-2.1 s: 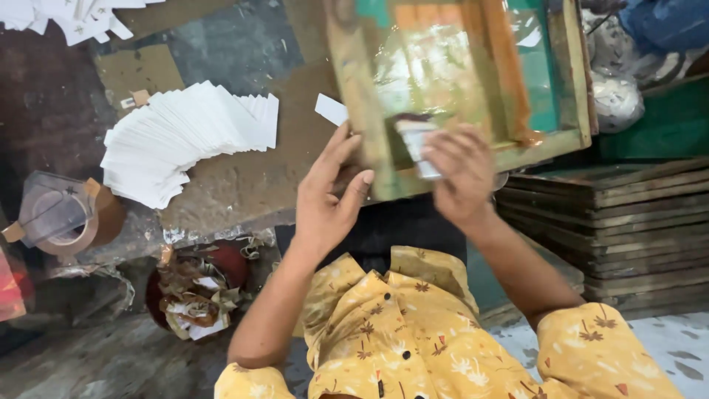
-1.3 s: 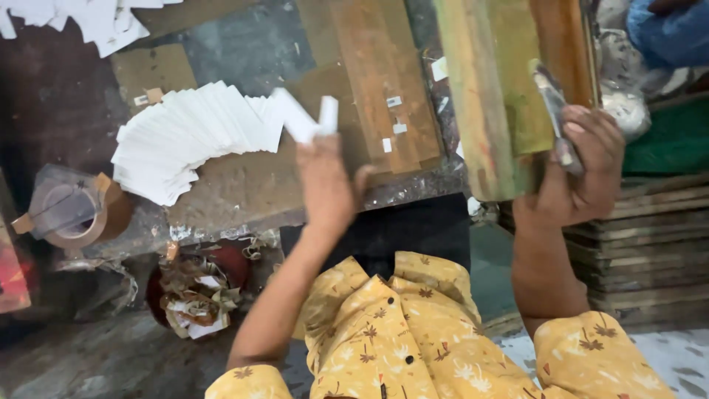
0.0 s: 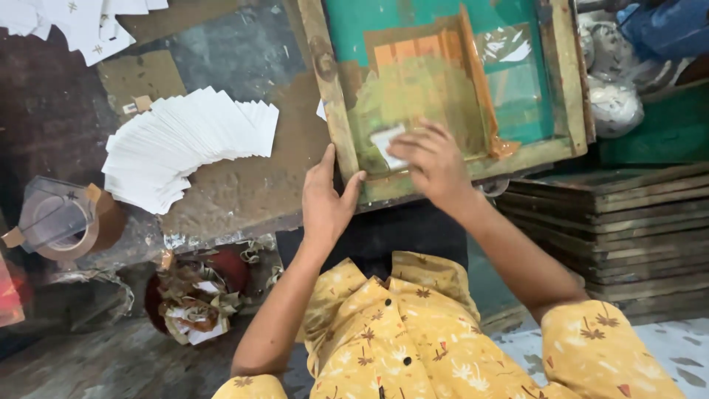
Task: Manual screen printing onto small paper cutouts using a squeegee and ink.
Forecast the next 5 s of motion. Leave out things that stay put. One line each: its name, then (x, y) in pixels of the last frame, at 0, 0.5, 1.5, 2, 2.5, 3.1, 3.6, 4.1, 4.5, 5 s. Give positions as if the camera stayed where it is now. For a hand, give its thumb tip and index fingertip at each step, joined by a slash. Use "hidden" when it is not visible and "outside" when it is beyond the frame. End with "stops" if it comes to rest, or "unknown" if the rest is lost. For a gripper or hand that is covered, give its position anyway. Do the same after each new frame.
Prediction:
wooden screen printing frame: (445, 80) (445, 78) (504, 75) (507, 84) (446, 80) (446, 81) (477, 80) (501, 78) stops
small squeegee: (392, 146) (400, 154) (541, 104) (549, 109) (411, 155) (387, 166) (505, 118) (537, 107) stops
white V-shaped paper cutout: hidden hidden (333, 123) (359, 113) (323, 108) (323, 108) (350, 122) hidden hidden hidden
white V-shaped paper cutout: hidden hidden hidden hidden hidden hidden hidden (262, 118) (302, 111) (334, 118)
left hand: (361, 174)/(327, 145) (363, 171)/(332, 136) (390, 174)/(352, 136) (417, 167)/(392, 115) (356, 159)/(345, 133) (358, 171)/(328, 142) (330, 123)/(310, 96) (323, 150)/(277, 127) (327, 141)/(326, 122) (383, 157)/(360, 126)
right hand: (414, 164)/(392, 148) (421, 172)/(407, 155) (546, 132)/(554, 114) (553, 133)/(562, 120) (434, 176)/(416, 162) (408, 184)/(389, 170) (509, 140)/(512, 128) (538, 127)/(551, 115) (547, 126)/(554, 110) (550, 127)/(555, 111)

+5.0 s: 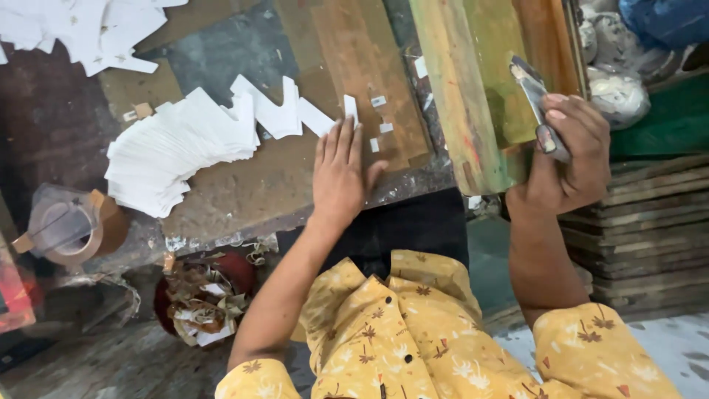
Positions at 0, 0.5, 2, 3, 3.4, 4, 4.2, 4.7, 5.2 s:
wooden screen printing frame: (498, 83) (500, 86) (477, 80) (503, 84) (504, 85) (437, 78) (440, 82) (437, 79) (483, 80)
small squeegee: (537, 107) (539, 111) (515, 115) (550, 107) (547, 107) (406, 164) (391, 152) (391, 155) (525, 112)
white V-shaped paper cutout: (330, 121) (353, 123) (350, 124) hidden hidden hidden hidden hidden hidden
white V-shaped paper cutout: (274, 113) (274, 113) (274, 113) (335, 121) (347, 112) (316, 110) (316, 110) (316, 110) (346, 118)
left hand: (380, 159)/(357, 128) (413, 182)/(384, 131) (341, 130)/(321, 109) (378, 163)/(353, 125) (414, 157)/(376, 110) (348, 158)/(329, 133) (355, 164)/(325, 140) (351, 161)/(322, 131) (315, 108)/(301, 91)
right hand: (547, 128)/(552, 112) (546, 130)/(551, 116) (522, 143)/(527, 129) (555, 130)/(563, 115) (554, 130)/(561, 117) (426, 180)/(408, 165) (411, 162)/(392, 148) (415, 173)/(396, 158) (529, 136)/(537, 122)

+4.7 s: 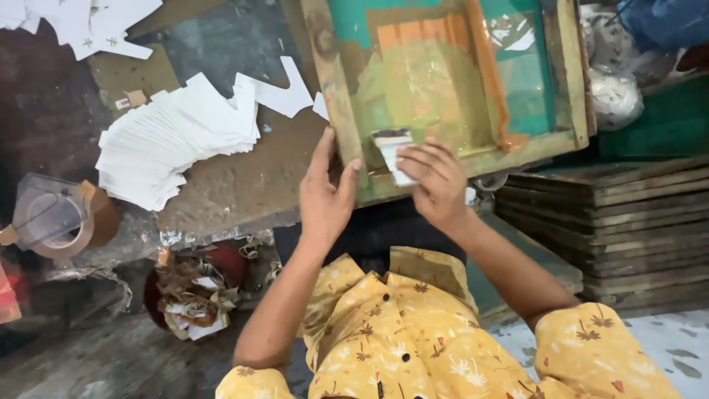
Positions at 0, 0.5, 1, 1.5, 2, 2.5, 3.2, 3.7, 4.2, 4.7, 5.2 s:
wooden screen printing frame: (445, 80) (495, 82) (506, 84) (505, 90) (442, 79) (449, 75) (507, 85) (504, 87) (507, 89) (460, 82) (434, 85)
small squeegee: (397, 155) (536, 115) (545, 110) (545, 114) (405, 170) (389, 161) (547, 125) (540, 112) (547, 113) (471, 124) (387, 157)
white V-shaped paper cutout: (320, 106) (351, 117) hidden hidden hidden hidden hidden hidden hidden hidden hidden
white V-shaped paper cutout: (284, 95) (284, 95) (344, 115) (357, 120) (321, 105) (321, 105) (289, 65) hidden hidden hidden hidden
white V-shaped paper cutout: hidden hidden hidden hidden hidden hidden hidden (273, 111) (343, 109) (325, 111) (325, 111)
left hand: (357, 161)/(327, 130) (319, 106)/(305, 89) (390, 164)/(358, 124) (418, 185)/(389, 131) (355, 159)/(330, 135) (360, 165)/(329, 138) (288, 95)/(268, 80) (294, 140)/(294, 121) (405, 158)/(373, 113) (370, 172)/(352, 129) (348, 168)/(325, 146)
right hand: (421, 174)/(402, 158) (539, 139)/(548, 126) (552, 134)/(558, 117) (549, 134)/(556, 121) (425, 182)/(407, 168) (407, 184)/(388, 168) (547, 149)/(558, 132) (546, 139)/(555, 123) (555, 135)/(563, 120) (486, 135)/(481, 117) (391, 163)/(387, 140)

